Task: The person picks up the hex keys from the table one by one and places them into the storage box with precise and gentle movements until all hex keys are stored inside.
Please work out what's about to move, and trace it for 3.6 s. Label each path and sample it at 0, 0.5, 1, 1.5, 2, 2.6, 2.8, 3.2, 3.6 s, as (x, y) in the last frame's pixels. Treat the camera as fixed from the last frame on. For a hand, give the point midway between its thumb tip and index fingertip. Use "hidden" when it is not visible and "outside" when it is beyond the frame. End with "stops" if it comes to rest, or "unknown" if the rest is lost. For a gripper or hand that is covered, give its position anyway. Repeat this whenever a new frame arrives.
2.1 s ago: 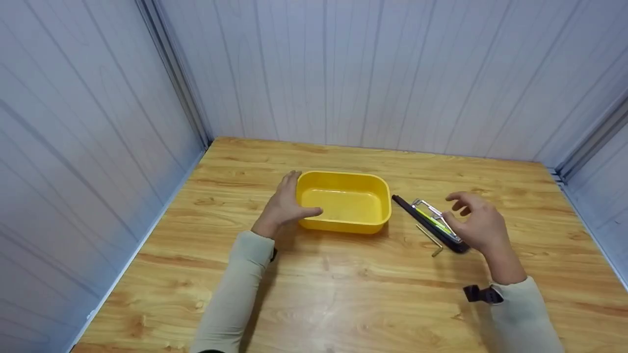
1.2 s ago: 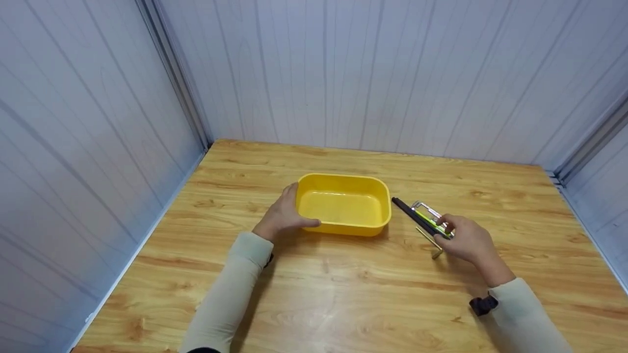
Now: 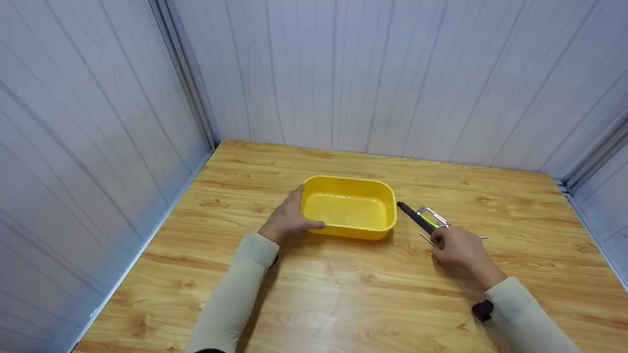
small metal hex key: (432, 243) (429, 246) (426, 246) (424, 229) (420, 215) (402, 202) (395, 199) (381, 197) (371, 200)
right hand: (430, 245) (431, 249) (429, 248) (427, 232) (421, 215) (404, 205) (396, 203) (381, 200) (370, 202)

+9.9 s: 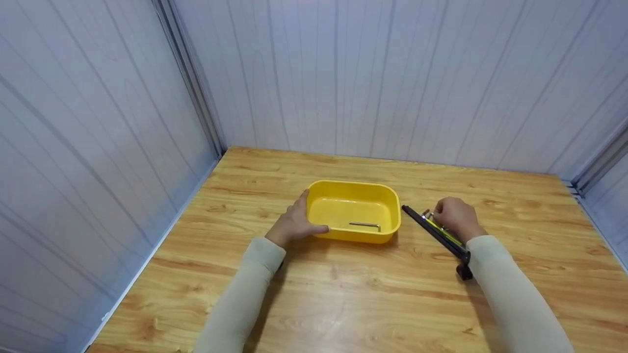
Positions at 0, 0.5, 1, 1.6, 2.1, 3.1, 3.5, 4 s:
silver hex key: (434, 215) (437, 210) (443, 208) (437, 200) (426, 196) (398, 193) (386, 197) (373, 206)
right hand: (436, 216) (436, 213) (438, 208) (431, 201) (420, 196) (391, 194) (379, 198) (365, 206)

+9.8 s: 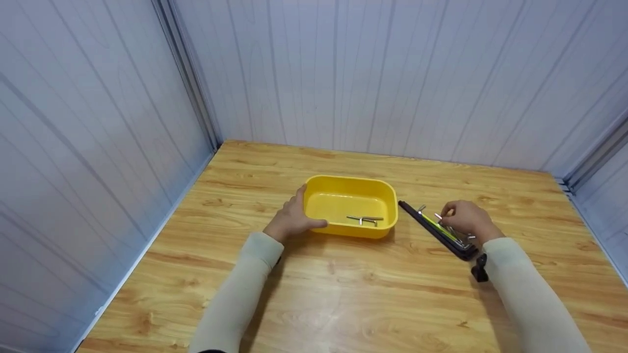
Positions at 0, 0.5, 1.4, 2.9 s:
short silver hex key: (443, 219) (442, 217) (444, 213) (427, 202)
right hand: (438, 219) (438, 220) (439, 215) (420, 201)

